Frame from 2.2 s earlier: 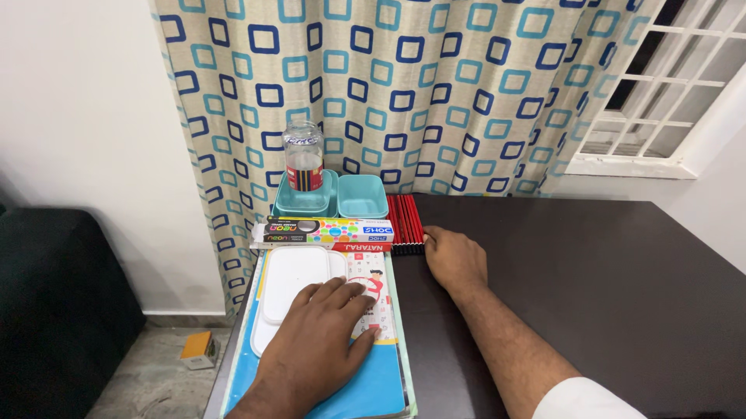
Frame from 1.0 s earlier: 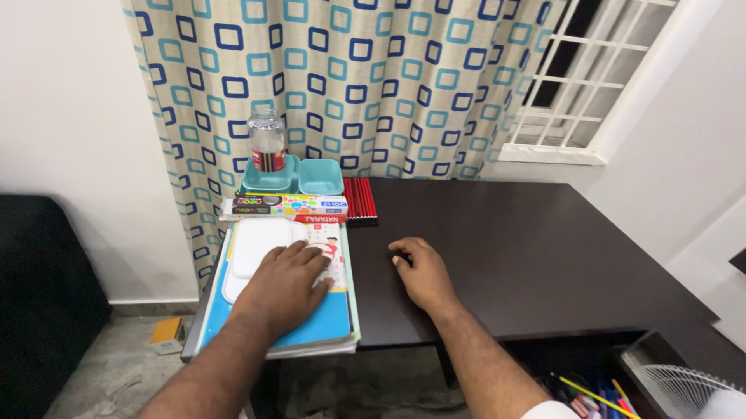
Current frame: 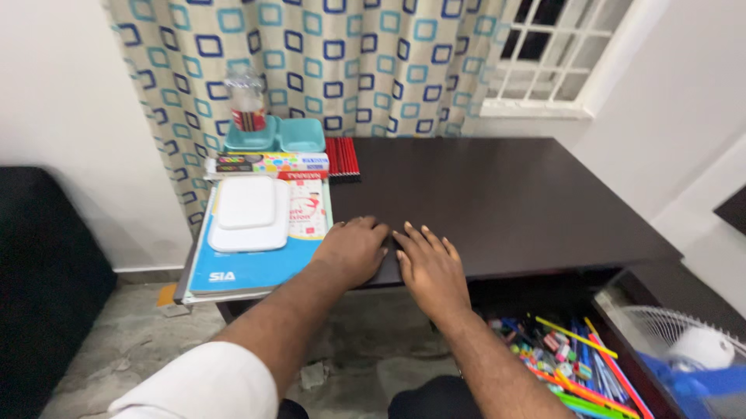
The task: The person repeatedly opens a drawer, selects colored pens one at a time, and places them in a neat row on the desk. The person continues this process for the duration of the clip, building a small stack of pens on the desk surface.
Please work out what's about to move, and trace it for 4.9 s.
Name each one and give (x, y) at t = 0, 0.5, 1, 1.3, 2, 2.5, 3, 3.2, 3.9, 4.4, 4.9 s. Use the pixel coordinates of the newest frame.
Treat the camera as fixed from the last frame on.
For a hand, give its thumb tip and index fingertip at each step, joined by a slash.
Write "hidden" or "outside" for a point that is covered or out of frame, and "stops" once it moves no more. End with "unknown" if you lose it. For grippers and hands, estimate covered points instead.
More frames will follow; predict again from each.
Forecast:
red pencil with black end: hidden hidden hidden hidden hidden hidden (534, 328) (522, 287) (414, 213) (395, 181) (367, 163)
left hand: (385, 251)/(382, 235) (410, 246)/(407, 220) (413, 245)/(410, 219) (414, 245)/(409, 219) (412, 246)/(409, 220) (413, 246)/(408, 220) (411, 246)/(405, 224) (410, 247)/(406, 224) (318, 228)/(318, 192) (317, 235)/(313, 199) (316, 232)/(313, 209)
right hand: (401, 254)/(399, 232) (436, 279)/(437, 251) (567, 387)/(570, 374) outside outside (578, 404)/(584, 401) (586, 321)/(579, 317) (585, 303)/(577, 296) (458, 242)/(457, 239) (424, 200)/(425, 199) (382, 182)/(386, 179)

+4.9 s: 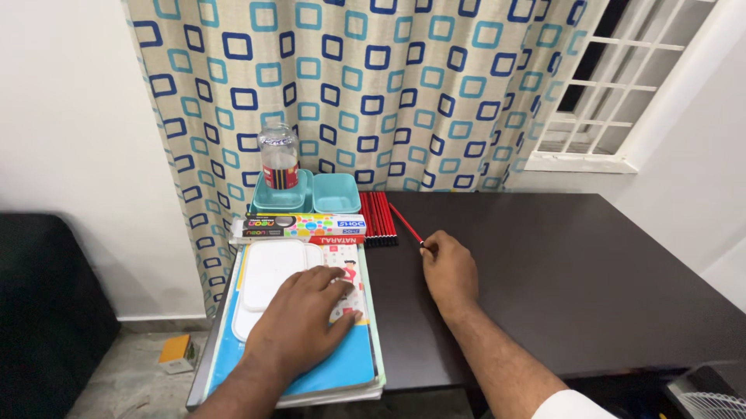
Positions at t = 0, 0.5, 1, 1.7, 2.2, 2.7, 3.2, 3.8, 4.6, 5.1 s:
red pencil with black end: (407, 226) (395, 213) stops
left hand: (352, 314)/(348, 284) (350, 313)/(349, 282) (352, 310)/(350, 278) (351, 310)/(349, 279) (349, 310)/(345, 281) (351, 310)/(346, 285) (347, 312)/(343, 286) (345, 311)/(339, 301) outside unknown
right hand: (423, 248)/(428, 244) (403, 236)/(404, 224) (403, 235)/(406, 224) (403, 237)/(399, 223) (403, 237)/(399, 224) (405, 239)/(401, 224) (413, 245)/(409, 233) (467, 392)/(455, 378) unknown

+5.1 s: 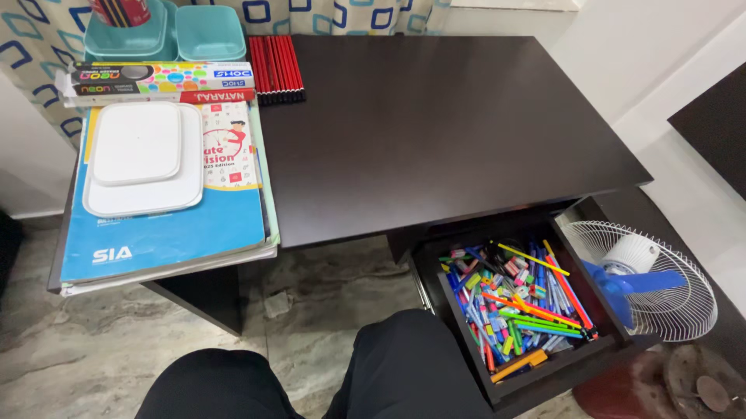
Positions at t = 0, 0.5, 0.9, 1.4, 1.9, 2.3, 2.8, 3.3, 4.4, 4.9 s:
neon orange pencil: (521, 308) (521, 308) (521, 308) (521, 308) (521, 308) (521, 308) (521, 308) (521, 308) (502, 352) (476, 289)

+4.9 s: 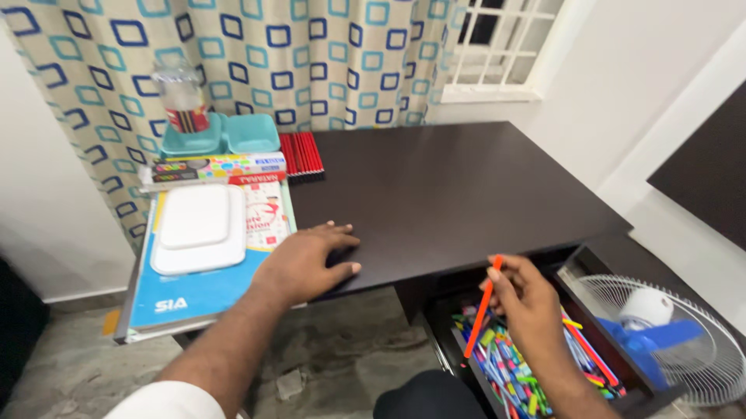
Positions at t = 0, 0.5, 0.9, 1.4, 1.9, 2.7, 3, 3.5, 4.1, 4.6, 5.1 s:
neon orange pencil: (483, 307) (359, 258) (303, 202) (309, 238) (298, 227) (301, 228) (297, 215) stops
left hand: (354, 270)/(352, 241) (348, 257)/(344, 211) (337, 244)/(330, 201) (280, 232)/(290, 211) (284, 244)/(290, 216) (287, 241)/(292, 217) (294, 239)/(297, 223) (302, 245)/(301, 236) stops
right hand: (493, 275)/(488, 263) (367, 214)/(366, 219) (335, 240)/(332, 222) (315, 263)/(310, 231) (306, 250)/(303, 216) (312, 240)/(307, 211) (324, 251)/(320, 226) (404, 324)/(397, 292) (547, 386)/(543, 377) (546, 399)/(539, 387) (541, 368)/(541, 356)

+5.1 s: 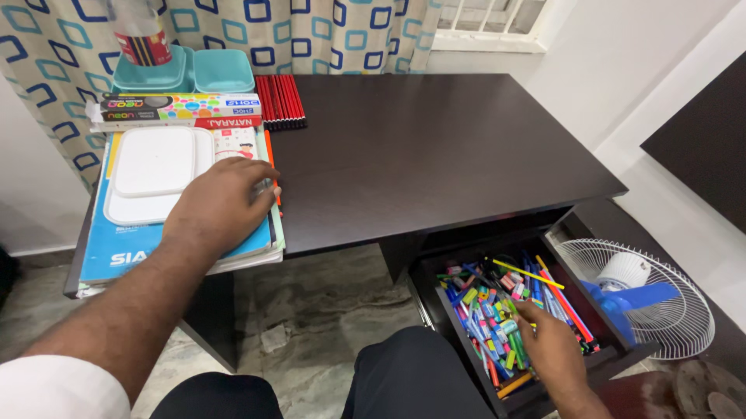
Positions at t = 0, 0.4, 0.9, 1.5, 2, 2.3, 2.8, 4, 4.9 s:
neon green pencil: (520, 338) (499, 282) (352, 222) (290, 181) (277, 179) stops
right hand: (516, 318)/(518, 307) (496, 262)/(503, 253) (351, 211)/(353, 189) (288, 180)/(288, 157) (275, 191)/(273, 163) (277, 191)/(276, 169) (279, 190)/(276, 165) (278, 187)/(279, 165) (383, 294)/(380, 254)

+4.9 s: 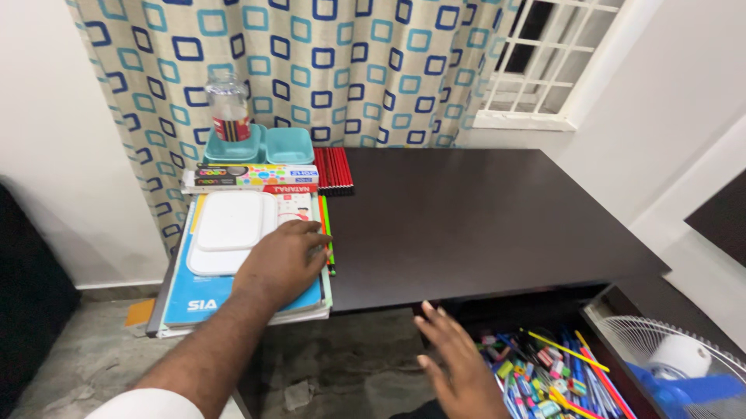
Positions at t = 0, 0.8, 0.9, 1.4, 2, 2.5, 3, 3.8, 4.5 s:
neon yellow pencil: (576, 409) (576, 409) (576, 409) outside outside (567, 414) (525, 313) (341, 239) (332, 232)
right hand: (423, 359)/(422, 318) (568, 417)/(568, 407) outside/(579, 412) outside/(572, 414) outside/(567, 408) (581, 407)/(570, 383) (498, 301)/(497, 284) (339, 241)/(348, 234) (332, 234)/(338, 225)

